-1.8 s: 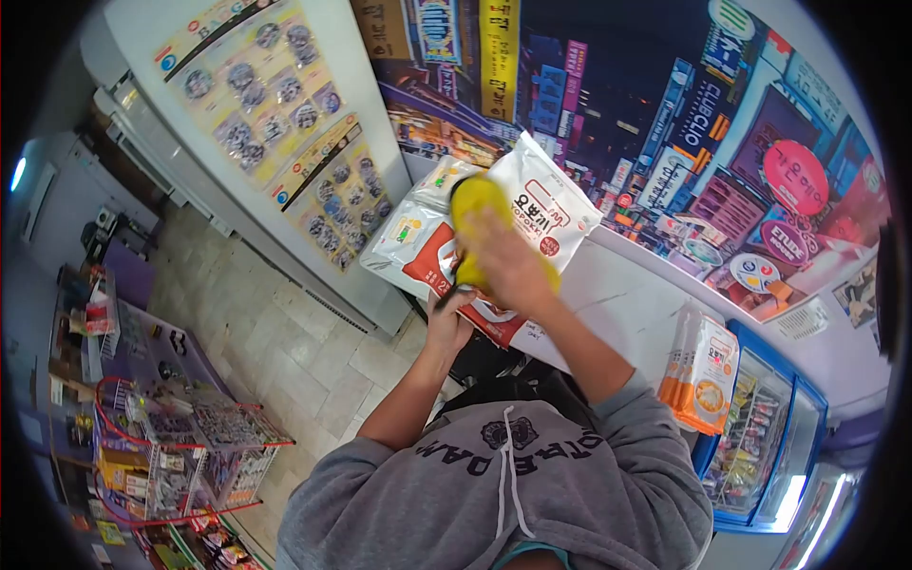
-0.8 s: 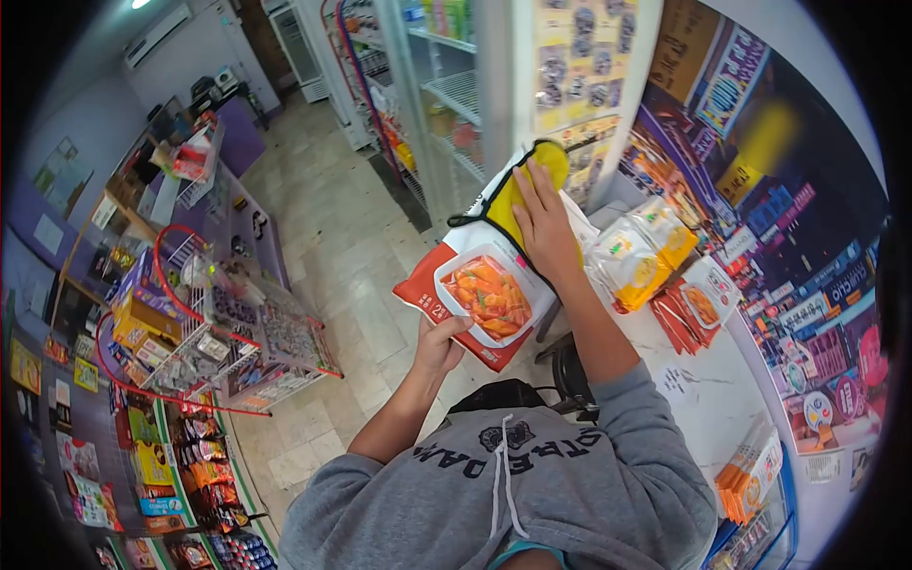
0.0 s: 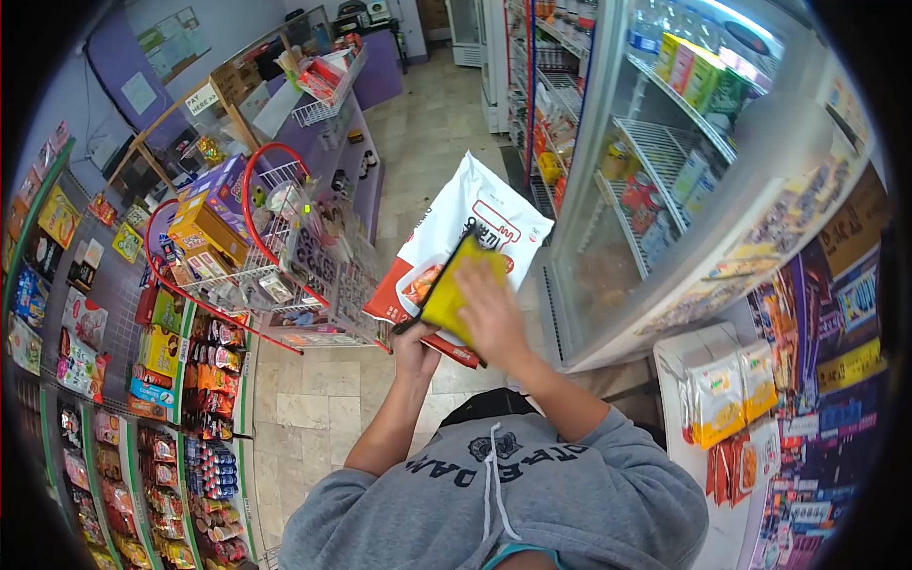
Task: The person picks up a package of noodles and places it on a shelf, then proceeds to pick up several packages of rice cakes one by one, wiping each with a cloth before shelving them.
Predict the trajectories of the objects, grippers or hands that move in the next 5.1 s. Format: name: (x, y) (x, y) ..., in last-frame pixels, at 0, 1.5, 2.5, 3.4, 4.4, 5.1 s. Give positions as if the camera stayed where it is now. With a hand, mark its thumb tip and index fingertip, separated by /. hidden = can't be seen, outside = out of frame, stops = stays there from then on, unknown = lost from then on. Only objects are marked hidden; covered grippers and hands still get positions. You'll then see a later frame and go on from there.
yellow and gray cleaning cloth: (460, 289) hidden (573, 94) (592, 108) (575, 93) (488, 173)
red and white Yopokki pouch: (463, 259) (487, 112) (550, 81) (583, 90) (578, 80) (578, 80)
left hand: (431, 321)/(425, 288) (447, 132)/(461, 127) (517, 80)/(523, 79) (572, 84)/(575, 83) (568, 83)/(571, 77) (512, 163)/(506, 176)
right hand: (467, 306)/(465, 268) (511, 97)/(497, 93) (565, 84)/(572, 87) (605, 101)/(606, 104) (575, 89)/(580, 92) (482, 162)/(491, 168)

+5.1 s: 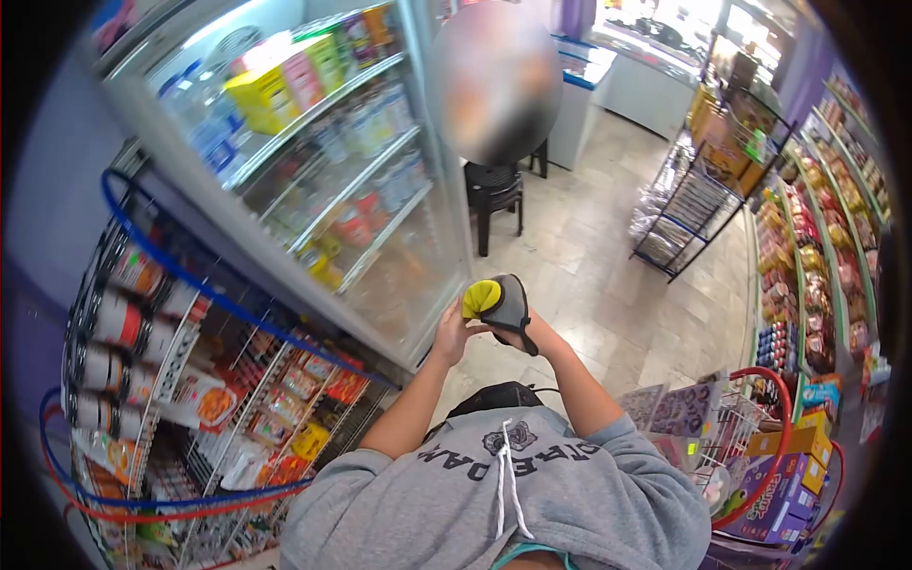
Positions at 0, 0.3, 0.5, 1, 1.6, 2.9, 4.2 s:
yellow and gray cleaning cloth: (497, 305) (569, 278) (576, 241) (608, 162) (581, 98) (519, 45) (606, 113)
red and white Yopokki pouch: (455, 92) (455, 92) (455, 92) (455, 92) (455, 92) (476, 81) (573, 102)
left hand: (460, 298)/(477, 296) (547, 254)/(547, 253) (572, 218)/(569, 215) (599, 137)/(596, 135) (506, 89)/(509, 92) (483, 87)/(475, 90) (586, 112)/(578, 109)
right hand: (489, 329)/(487, 311) (577, 280)/(570, 264) (594, 234)/(583, 229) (614, 155)/(604, 152) (585, 91)/(575, 91) (519, 41)/(512, 43) (594, 112)/(597, 106)

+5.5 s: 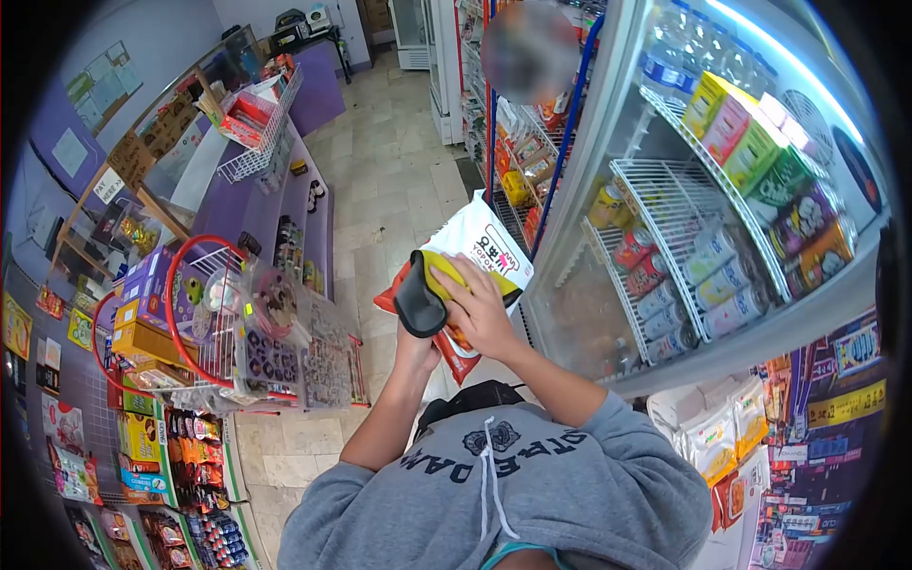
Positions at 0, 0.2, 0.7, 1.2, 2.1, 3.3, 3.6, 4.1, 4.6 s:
yellow and gray cleaning cloth: (436, 289) (455, 193) (426, 146) (446, 159) (518, 100) (556, 123) (558, 127) (558, 102) (551, 106)
red and white Yopokki pouch: (465, 279) (437, 248) (372, 150) (424, 123) (504, 79) (547, 99) (549, 99) (543, 89) (543, 90)
left hand: (439, 295)/(436, 276) (438, 274)/(436, 254) (364, 178)/(369, 164) (404, 143)/(410, 141) (479, 95)/(488, 95) (537, 99)/(550, 96) (541, 93)/(551, 90) (549, 82)/(555, 86) (551, 82)/(556, 81)
right hand: (451, 306)/(438, 271) (465, 208)/(470, 184) (436, 158)/(444, 144) (453, 145)/(444, 139) (514, 87)/(524, 91) (551, 115)/(566, 119) (559, 119)/(568, 122) (565, 98)/(568, 97) (561, 99)/(564, 100)

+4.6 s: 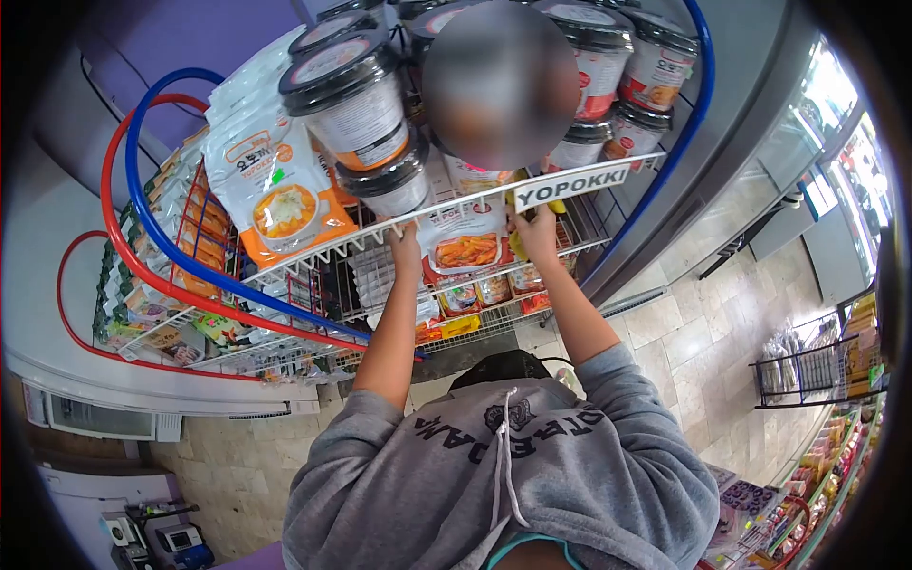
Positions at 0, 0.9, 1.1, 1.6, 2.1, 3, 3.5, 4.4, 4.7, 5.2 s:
yellow and gray cleaning cloth: (524, 231) (776, 366) (782, 357) (823, 307) (835, 249) (805, 169) (796, 142) (833, 215) (825, 219) (827, 259)
red and white Yopokki pouch: (463, 235) (436, 228) stops
red and white Yopokki pouch: hidden (756, 149) (756, 149) (756, 149) (756, 149) (745, 136) (779, 142) (816, 199) (828, 243) (833, 292)
left hand: (409, 218)/(397, 209) (780, 342)/(781, 335) (792, 337)/(791, 334) (813, 281)/(809, 281) (810, 215)/(809, 216) (748, 145)/(746, 149) (785, 161)/(776, 153) (826, 234)/(821, 227) (835, 269)/(829, 267) (836, 310)/(831, 316)
right hand: (511, 208)/(515, 204) (784, 350)/(788, 345) (788, 351)/(787, 351) (832, 315)/(831, 308) (843, 253)/(838, 244) (812, 171)/(807, 166) (799, 156)/(797, 144) (830, 226)/(839, 219) (822, 229)/(829, 224) (828, 255)/(827, 241)

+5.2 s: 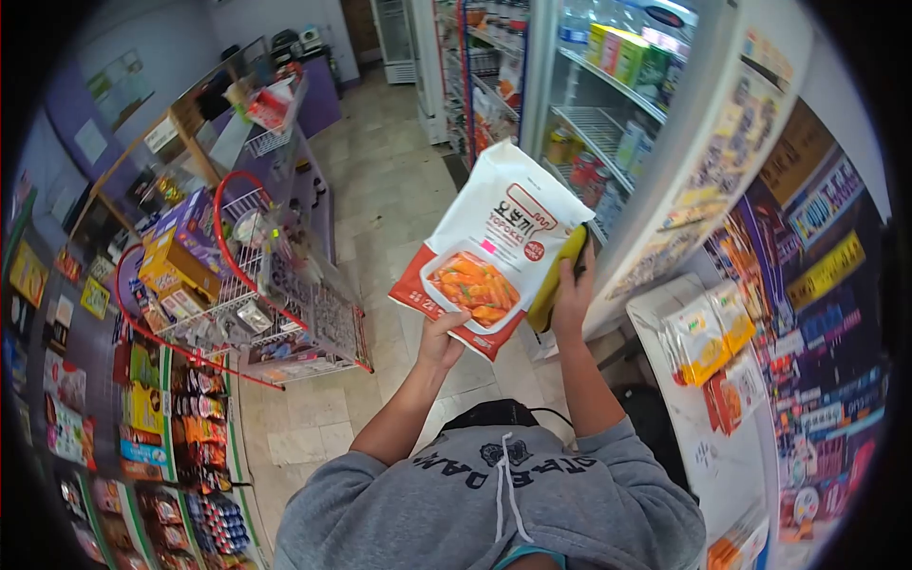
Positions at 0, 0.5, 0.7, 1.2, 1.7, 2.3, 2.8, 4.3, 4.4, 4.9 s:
yellow and gray cleaning cloth: (561, 275) (514, 223) (508, 191) (458, 148) (455, 124) (503, 68) (500, 86) (463, 130) (449, 135) (431, 222)
red and white Yopokki pouch: (494, 249) (475, 186) (470, 168) (422, 122) (449, 104) (487, 72) (503, 75) stops
left hand: (466, 313)/(458, 278) (449, 224)/(446, 214) (450, 203)/(448, 196) (404, 146)/(402, 141) (413, 121)/(416, 121) (484, 76)/(486, 75) (496, 78)/(503, 74) (476, 120)/(485, 119) (465, 137)/(476, 138) (468, 227)/(472, 236)
right hand: (565, 262)/(583, 235) (527, 180)/(507, 175) (515, 152)/(495, 148) (471, 120)/(446, 125) (460, 106)/(467, 106) (494, 74)/(503, 68) (510, 74)/(516, 82) (468, 127)/(476, 131) (452, 132)/(461, 137) (427, 226)/(436, 237)

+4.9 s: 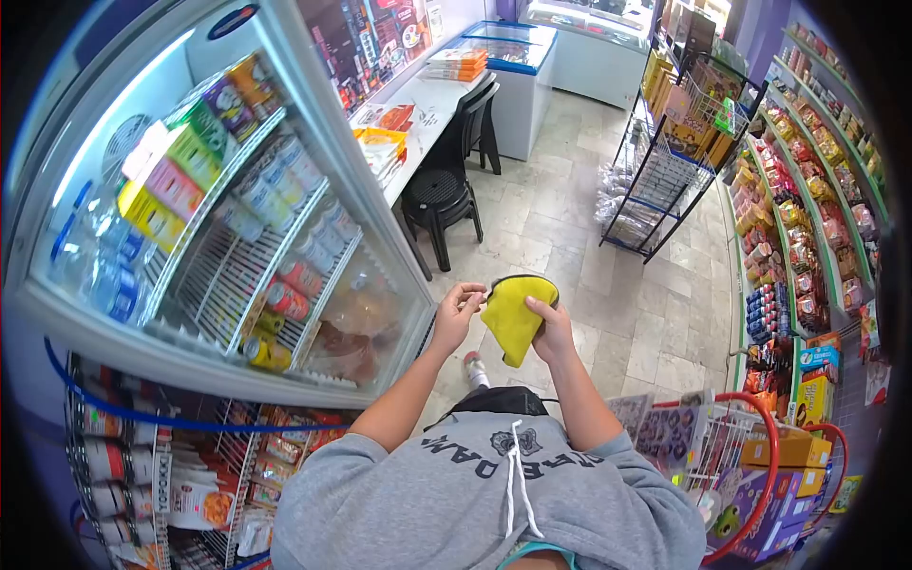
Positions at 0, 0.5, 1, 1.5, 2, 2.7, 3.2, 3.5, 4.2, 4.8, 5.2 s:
yellow and gray cleaning cloth: (517, 313) (529, 167) (499, 103) (454, 91) (379, 77) (385, 49) (402, 61) (404, 65) (418, 62) (448, 82) hidden
yellow and white Yopokki pouch: (379, 151) (379, 151) (379, 151) (372, 146) (386, 92) (394, 65) (398, 66) (387, 68) (421, 67) (427, 77) hidden
left hand: (478, 295)/(481, 288) (460, 167)/(462, 168) (392, 146)/(395, 148) (385, 155)/(387, 158) (383, 103)/(378, 104) (402, 70)/(382, 75) (409, 72)/(389, 77) (396, 75)/(386, 83) (425, 77)/(428, 84) (420, 67)/(415, 75) (401, 21)/(396, 20)
right hand: (531, 299)/(526, 288) (543, 161)/(537, 155) (506, 93)/(500, 92) (457, 81)/(451, 82) (398, 90)/(384, 80) (389, 57)/(375, 47) (397, 61)/(386, 59) (395, 64)/(393, 68) (416, 63)/(408, 69) (440, 83)/(437, 83) (436, 99)/(430, 97)

